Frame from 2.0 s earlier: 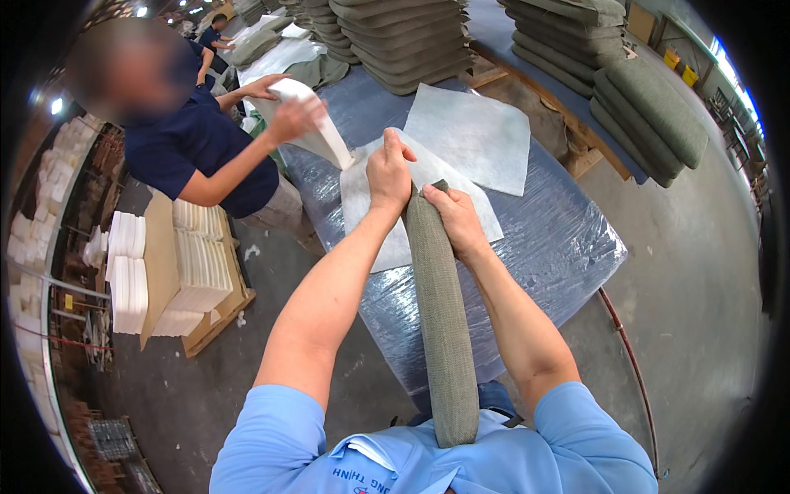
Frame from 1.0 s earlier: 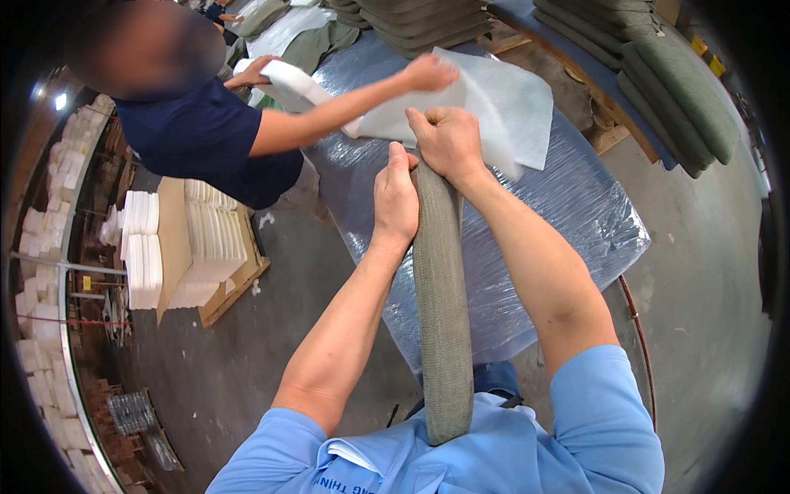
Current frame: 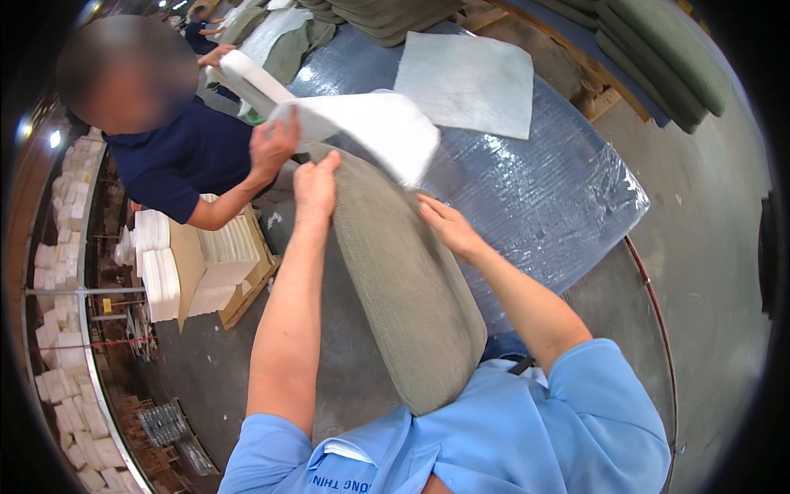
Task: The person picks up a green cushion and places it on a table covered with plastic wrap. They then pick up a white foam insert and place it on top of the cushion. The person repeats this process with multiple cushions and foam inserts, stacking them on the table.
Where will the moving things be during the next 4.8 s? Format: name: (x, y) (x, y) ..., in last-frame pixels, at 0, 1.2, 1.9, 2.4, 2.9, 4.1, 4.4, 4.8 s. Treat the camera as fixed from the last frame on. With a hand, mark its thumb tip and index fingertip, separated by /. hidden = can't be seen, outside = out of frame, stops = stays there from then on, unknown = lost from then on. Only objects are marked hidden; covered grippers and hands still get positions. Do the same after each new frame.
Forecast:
green fabric cushion: (401, 284) (458, 305) (452, 314) (456, 321) (449, 326) (439, 312) (449, 317) (439, 322)
left hand: (339, 148)/(343, 156) (429, 277)/(440, 251) (440, 225)/(445, 188) (455, 151)/(458, 163) (452, 120)/(455, 151) (436, 157)/(438, 160) (430, 173)/(424, 143) (425, 186)/(444, 151)
right hand: (430, 208)/(427, 202) (473, 372)/(470, 360) (493, 202)/(491, 176) (488, 152)/(470, 178) (476, 183)/(456, 206) (509, 155)/(499, 143) (527, 173)/(492, 136) (503, 187)/(480, 132)

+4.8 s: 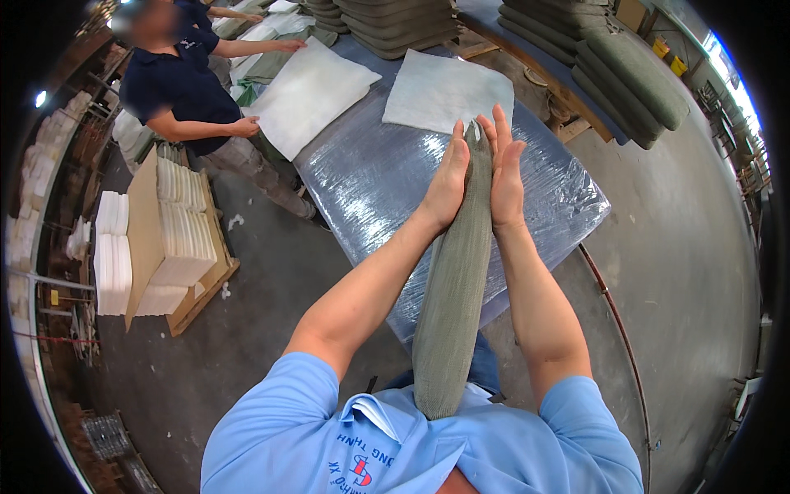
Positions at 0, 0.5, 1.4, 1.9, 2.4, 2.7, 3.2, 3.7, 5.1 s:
green fabric cushion: (456, 274) (461, 271) (442, 263) (447, 271) (440, 272) (441, 275) (460, 255) (456, 229) (436, 267)
left hand: (460, 137)/(460, 126) (446, 126)/(471, 127) (424, 133)/(426, 126) (456, 151)/(448, 136) (459, 117)/(477, 126) (471, 117)/(468, 116) (456, 207)/(448, 171) (442, 120)/(438, 108) (437, 171)/(424, 144)
right hand: (526, 138)/(498, 109) (536, 118)/(509, 103) (503, 143)/(488, 115) (504, 160)/(490, 128) (490, 119)/(471, 109) (497, 122)/(485, 107) (515, 195)/(490, 167) (492, 102)/(454, 111) (480, 201)/(470, 164)

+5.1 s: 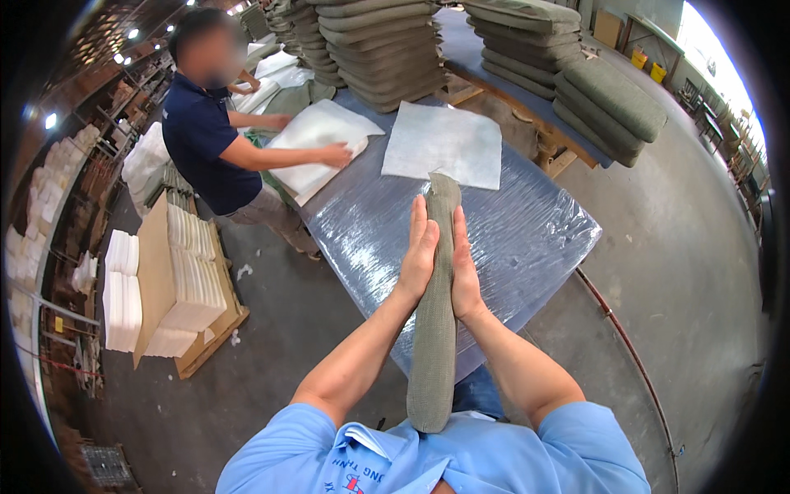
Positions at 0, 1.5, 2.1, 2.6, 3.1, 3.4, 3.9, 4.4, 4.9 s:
green fabric cushion: (436, 303) (436, 298) (404, 306) (433, 264) (446, 233) (449, 258) (420, 300) (437, 295) (446, 281)
left hand: (430, 219)/(419, 196) (462, 193)/(457, 173) (351, 205)/(357, 193) (309, 267)/(333, 262) (337, 214)/(349, 207) (360, 189)/(379, 191) (365, 196)/(353, 190) (411, 197)/(412, 185) (415, 169)/(435, 168)
right hand: (468, 241)/(459, 210) (465, 203)/(473, 186) (491, 354)/(489, 339) (541, 204)/(527, 214) (519, 270)/(518, 212) (499, 355)/(518, 286) (469, 274)/(463, 250) (447, 181)/(435, 170) (456, 144)/(447, 151)

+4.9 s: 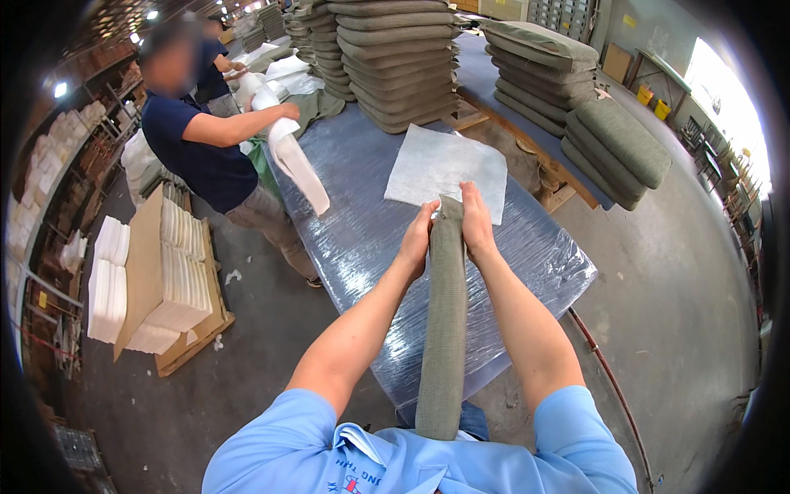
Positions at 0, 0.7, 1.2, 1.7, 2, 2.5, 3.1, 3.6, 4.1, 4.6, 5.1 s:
green fabric cushion: (444, 319) (449, 318) (450, 309) (454, 320) (426, 328) (405, 333) (407, 333) (423, 378) (428, 408) (430, 400) (427, 398)
left hand: (425, 204)/(444, 204) (452, 162)/(475, 177) (414, 205)/(410, 199) (461, 234)/(448, 208) (437, 233)/(435, 215) (404, 236)/(406, 220) (366, 367)/(340, 334) (320, 378)/(337, 373) (363, 381)/(356, 356) (424, 331)/(421, 327) (427, 326)/(422, 325)
right hand: (469, 183)/(458, 188) (480, 193)/(470, 208) (495, 200)/(495, 193) (483, 217)/(463, 203) (453, 273)/(452, 258) (432, 283)/(442, 270) (460, 359)/(467, 359) (506, 394)/(513, 387) (466, 339)/(472, 327) (447, 333)/(455, 330) (439, 336)/(450, 334)

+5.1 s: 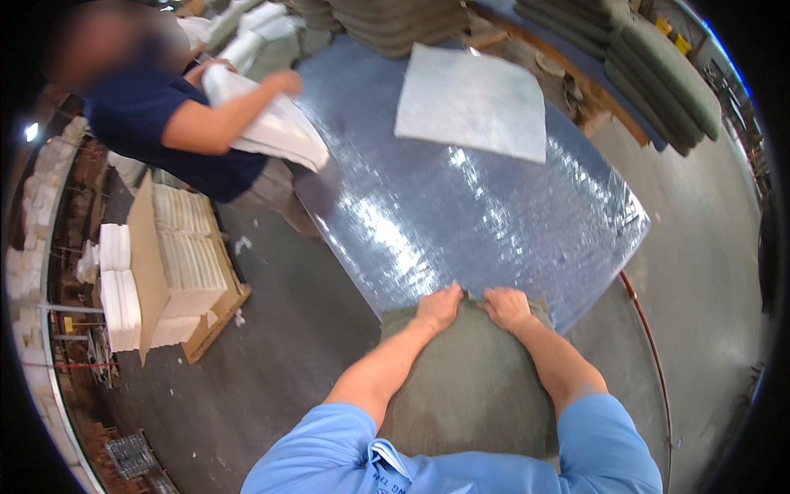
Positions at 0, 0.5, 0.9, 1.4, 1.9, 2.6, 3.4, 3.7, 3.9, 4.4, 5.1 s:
green fabric cushion: (467, 380) (465, 360) (459, 354) (463, 354) (462, 361) (469, 350) (459, 371) (467, 300) (494, 304) (569, 365) (494, 325)
left hand: (463, 294)/(456, 291) (437, 293)/(424, 295) (456, 347)/(454, 326) (458, 330)/(457, 314) (414, 357)/(386, 339) (416, 318)/(395, 332) (352, 378)/(378, 368) (470, 440)/(472, 297) (522, 397)/(495, 294) (493, 359)/(473, 336) (439, 342)/(410, 311)
right hand: (478, 304)/(490, 300) (500, 298)/(507, 293) (472, 356)/(472, 331) (471, 336)/(471, 317) (533, 352)/(554, 327) (519, 310)/(548, 313) (535, 309)/(536, 314) (547, 272)/(531, 266) (533, 281)/(523, 271) (618, 394)/(643, 361) (549, 324)/(572, 296)

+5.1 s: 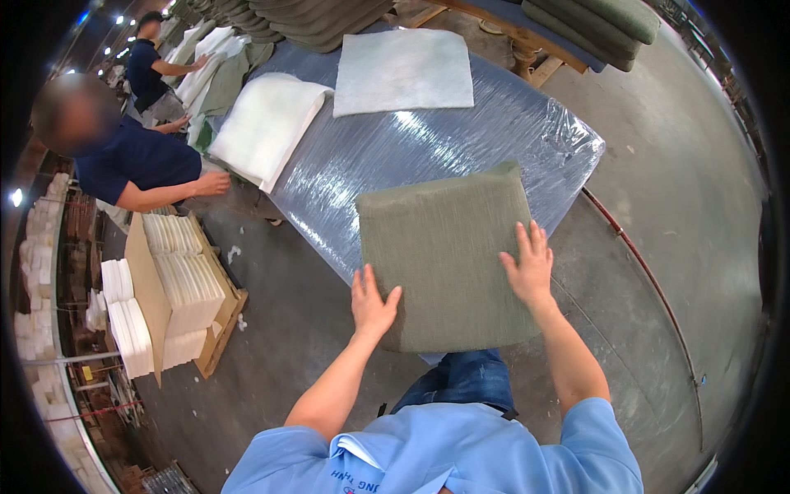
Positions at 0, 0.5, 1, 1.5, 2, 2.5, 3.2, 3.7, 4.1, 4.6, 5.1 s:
green fabric cushion: (447, 263) (444, 258) (442, 253) (438, 252) (444, 255) (447, 218) (396, 216) (405, 205) (406, 194) (415, 192) (417, 199)
left hand: (398, 288)/(367, 264) (421, 261)/(404, 230) (418, 224)/(408, 199) (413, 222)/(403, 195) (385, 302)/(369, 300) (409, 274)/(410, 262) (424, 301)/(376, 226) (430, 303)/(373, 225) (428, 270)/(371, 187) (406, 89)/(380, 74) (345, 53)/(384, 60)
right hand: (506, 254)/(523, 222) (469, 267)/(477, 229) (451, 235)/(464, 197) (436, 196)/(453, 170) (526, 285)/(533, 280) (478, 308)/(513, 232) (397, 209)/(420, 144) (377, 94)/(410, 66) (380, 65)/(399, 54) (414, 51)/(411, 48) (413, 46)/(408, 49)

